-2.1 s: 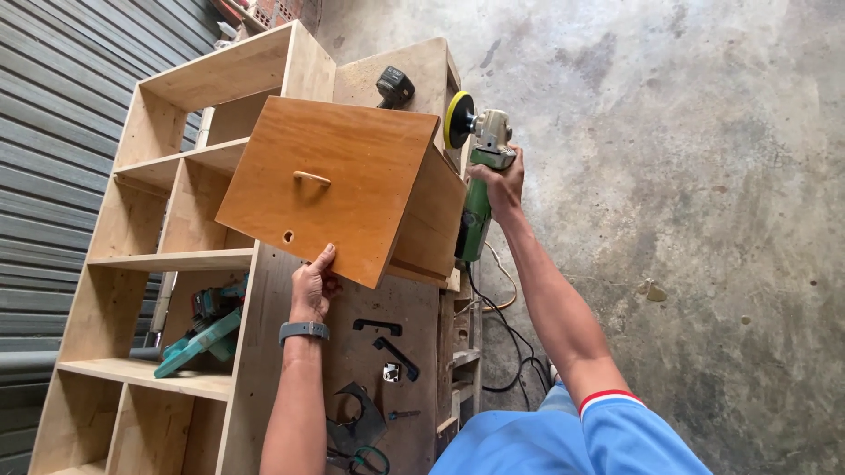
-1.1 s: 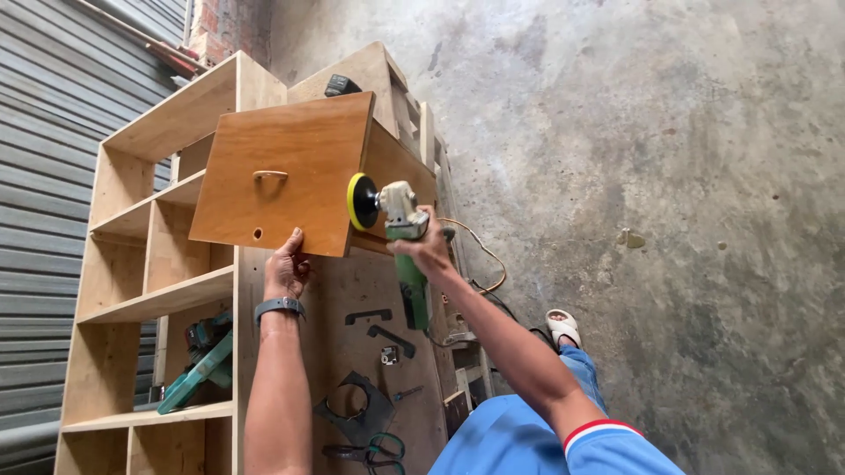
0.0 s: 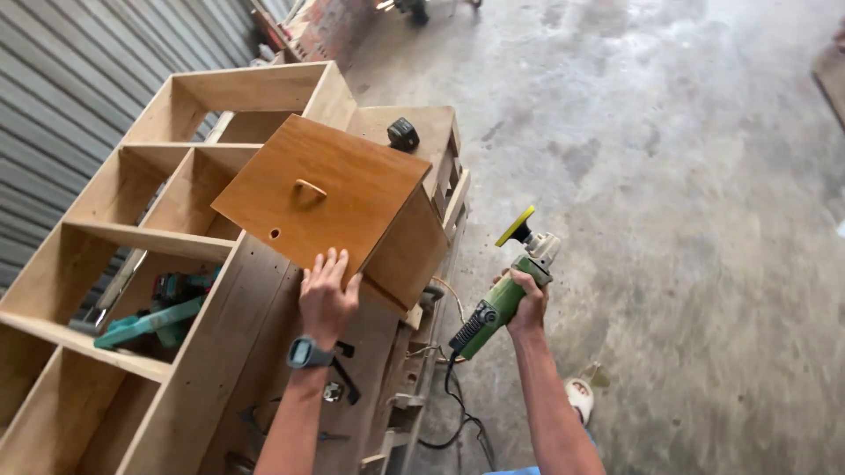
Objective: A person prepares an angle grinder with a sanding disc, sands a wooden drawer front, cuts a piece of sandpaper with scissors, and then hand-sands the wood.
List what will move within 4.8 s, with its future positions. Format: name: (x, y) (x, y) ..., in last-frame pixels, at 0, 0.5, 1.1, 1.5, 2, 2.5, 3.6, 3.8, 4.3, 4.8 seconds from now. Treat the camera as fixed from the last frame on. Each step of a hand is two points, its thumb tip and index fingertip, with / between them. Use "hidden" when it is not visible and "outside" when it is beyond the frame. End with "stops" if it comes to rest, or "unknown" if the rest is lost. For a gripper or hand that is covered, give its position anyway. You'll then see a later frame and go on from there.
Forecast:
wooden drawer with orange front: (333, 208) (338, 205) (333, 206) (322, 222) (320, 218) (321, 219) (328, 225) (330, 227) (332, 227) (326, 223)
green angle grinder with yellow disc: (508, 290) (526, 209) (478, 174) (482, 180) (481, 189) (469, 176) (361, 142) (347, 139) (350, 143) (387, 151)
left hand: (360, 276)/(346, 251) (345, 298)/(340, 264) (348, 247)/(288, 285) (305, 281)/(294, 312) (301, 276)/(296, 303) (306, 277)/(304, 305) (313, 284)/(317, 308) (314, 288)/(317, 312) (315, 289)/(318, 311) (315, 281)/(313, 307)
right hand: (512, 270)/(518, 266) (519, 190)/(514, 191) (465, 171)/(461, 164) (472, 180)/(457, 170) (474, 189)/(455, 179) (462, 180)/(442, 168) (353, 144)/(345, 136) (338, 139)/(333, 131) (340, 141)/(335, 136) (377, 152)/(368, 145)

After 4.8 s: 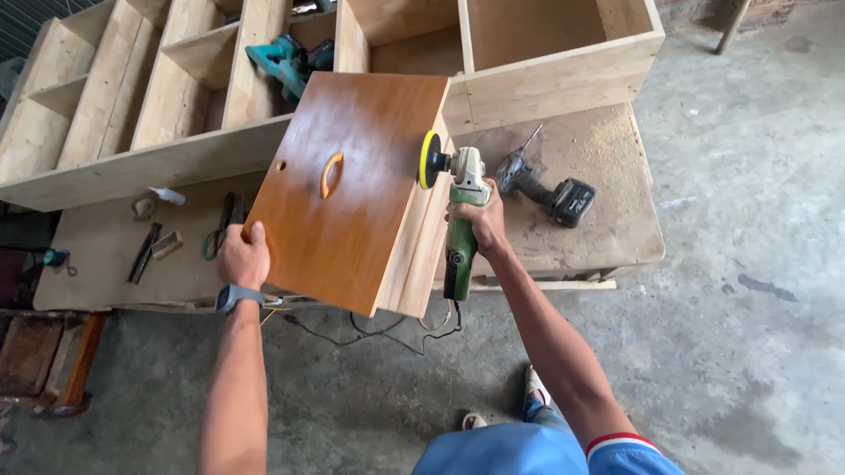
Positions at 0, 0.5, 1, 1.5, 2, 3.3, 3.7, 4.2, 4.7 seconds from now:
green angle grinder with yellow disc: (463, 215) (441, 323) (436, 345) (460, 231) (482, 147) (506, 340) (494, 390) (530, 362) (604, 227)
left hand: (256, 224)/(248, 230) (264, 219)/(255, 230) (268, 216)/(257, 224) (258, 221)/(252, 231) (255, 224)/(245, 233) (335, 301)/(306, 278) (413, 455)/(421, 421) (352, 278)/(338, 282) (325, 264)/(288, 280)
right hand: (447, 207)/(469, 185) (420, 323)/(445, 288) (415, 343)/(442, 306) (437, 227)/(465, 199) (466, 140)/(491, 120) (504, 315)/(514, 303) (504, 367)/(500, 359) (548, 341)/(546, 331) (620, 203)/(612, 197)

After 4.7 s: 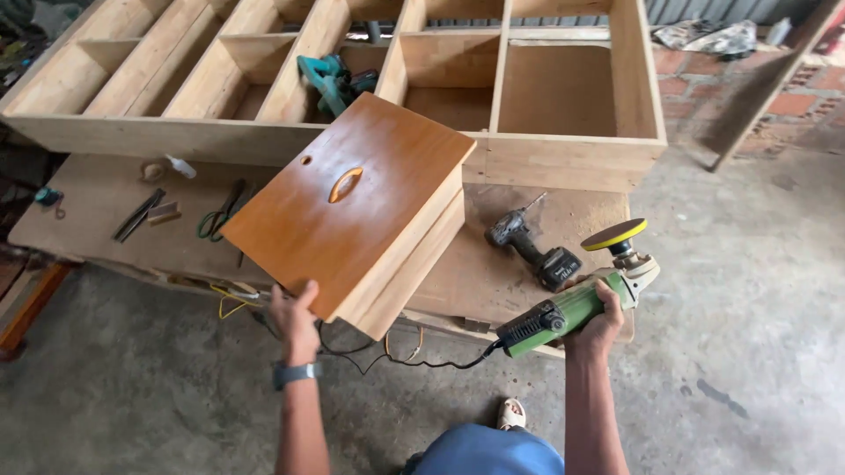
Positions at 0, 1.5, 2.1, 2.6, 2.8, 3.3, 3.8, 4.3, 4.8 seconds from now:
wooden drawer with orange front: (354, 211) (375, 159) (345, 182) (338, 186) (339, 187) (338, 191) (334, 194) stops
green angle grinder with yellow disc: (581, 303) (530, 177) (477, 127) (465, 118) (463, 118) (464, 118) (471, 123) (490, 138) (508, 153)
left hand: (317, 273)/(276, 279) (420, 206)/(370, 173) (424, 210)/(369, 173) (421, 215)/(372, 175) (426, 211)/(372, 175) stops
right hand: (600, 285)/(593, 278) (524, 155)/(519, 160) (463, 113)/(456, 115) (451, 107)/(445, 110) (448, 106)/(443, 108) (449, 105)/(443, 106) (456, 110)/(449, 113) (475, 125)/(468, 131) (493, 139)/(481, 143)

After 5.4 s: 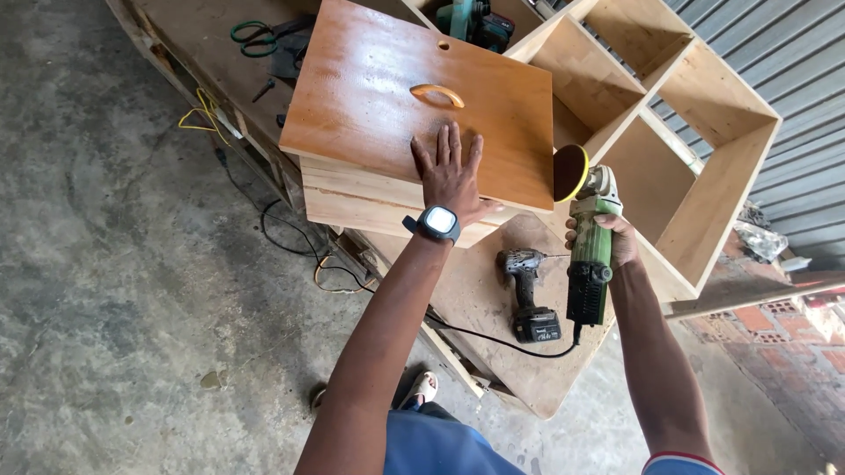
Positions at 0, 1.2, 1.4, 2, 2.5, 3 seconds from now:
wooden drawer with orange front: (420, 119) (420, 124) (423, 123) (422, 138) stops
green angle grinder with yellow disc: (593, 240) (591, 287) (589, 297) (602, 357) (569, 374) (423, 227)
left hand: (500, 206)/(479, 138) (500, 209)/(480, 141) (500, 208)/(480, 141) (521, 316)/(532, 262) (477, 382)/(486, 351) (370, 294)/(395, 258)
right hand: (595, 223)/(574, 203) (597, 267)/(571, 258) (592, 281)/(569, 270) (631, 352)/(617, 332) (606, 351)/(599, 340) (443, 190)/(448, 183)

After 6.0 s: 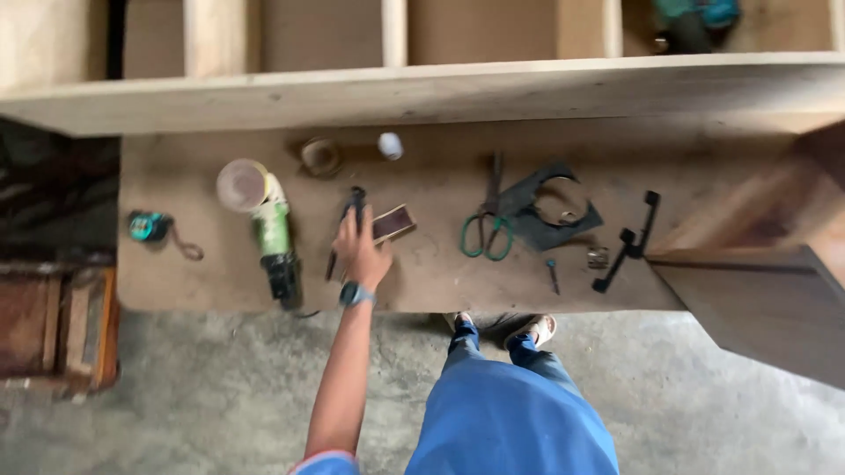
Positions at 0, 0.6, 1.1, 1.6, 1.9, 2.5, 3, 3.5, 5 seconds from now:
gray sandpaper sheet with round cutout: (548, 208) (567, 210) (520, 148) (425, 237) (397, 231) (424, 72) (478, 74) (509, 120) (481, 112)
green-handled scissors: (490, 218) (490, 218) (490, 218) (477, 212) (483, 222) (508, 250) (477, 271) (497, 259) (476, 234)
left hand: (385, 244)/(369, 207) (539, 214)/(530, 170) (488, 156)/(477, 144) (377, 244)/(357, 206) (336, 220)/(326, 200) (361, 78)/(343, 45) outside (484, 98)/(462, 54) (445, 111)/(449, 96)

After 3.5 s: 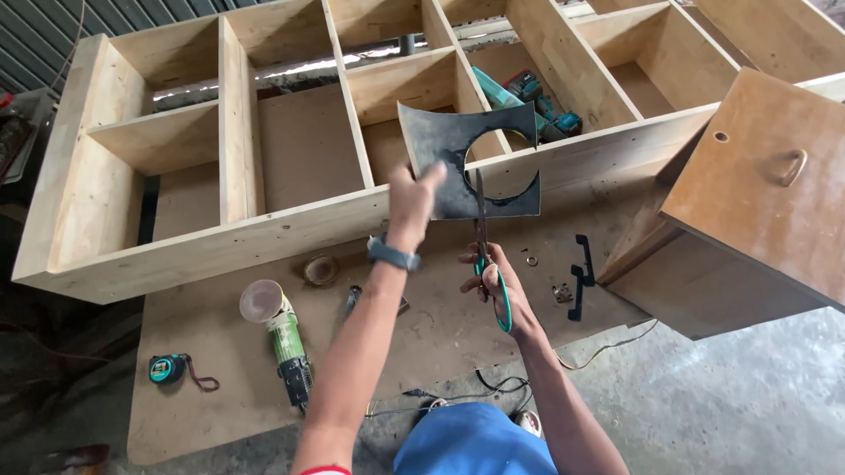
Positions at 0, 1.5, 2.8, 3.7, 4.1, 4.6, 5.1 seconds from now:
gray sandpaper sheet with round cutout: (462, 161) (445, 166) (446, 198) (448, 200) (454, 204) (470, 213) (477, 214)
green-handled scissors: (485, 257) (465, 251) (470, 261) (467, 260) (464, 254) (478, 244) (481, 249)
left hand: (445, 165)/(425, 151) (423, 184)/(422, 178) (429, 214)/(429, 217) (436, 221)/(440, 227) (449, 226)/(450, 232) (462, 239)/(461, 246) (467, 238)/(468, 246)
right hand: (490, 263)/(472, 246) (461, 279)/(447, 254) (463, 273)/(457, 274) (465, 268)/(453, 270) (464, 263)/(457, 267) (474, 256)/(465, 257) (475, 251)/(468, 261)

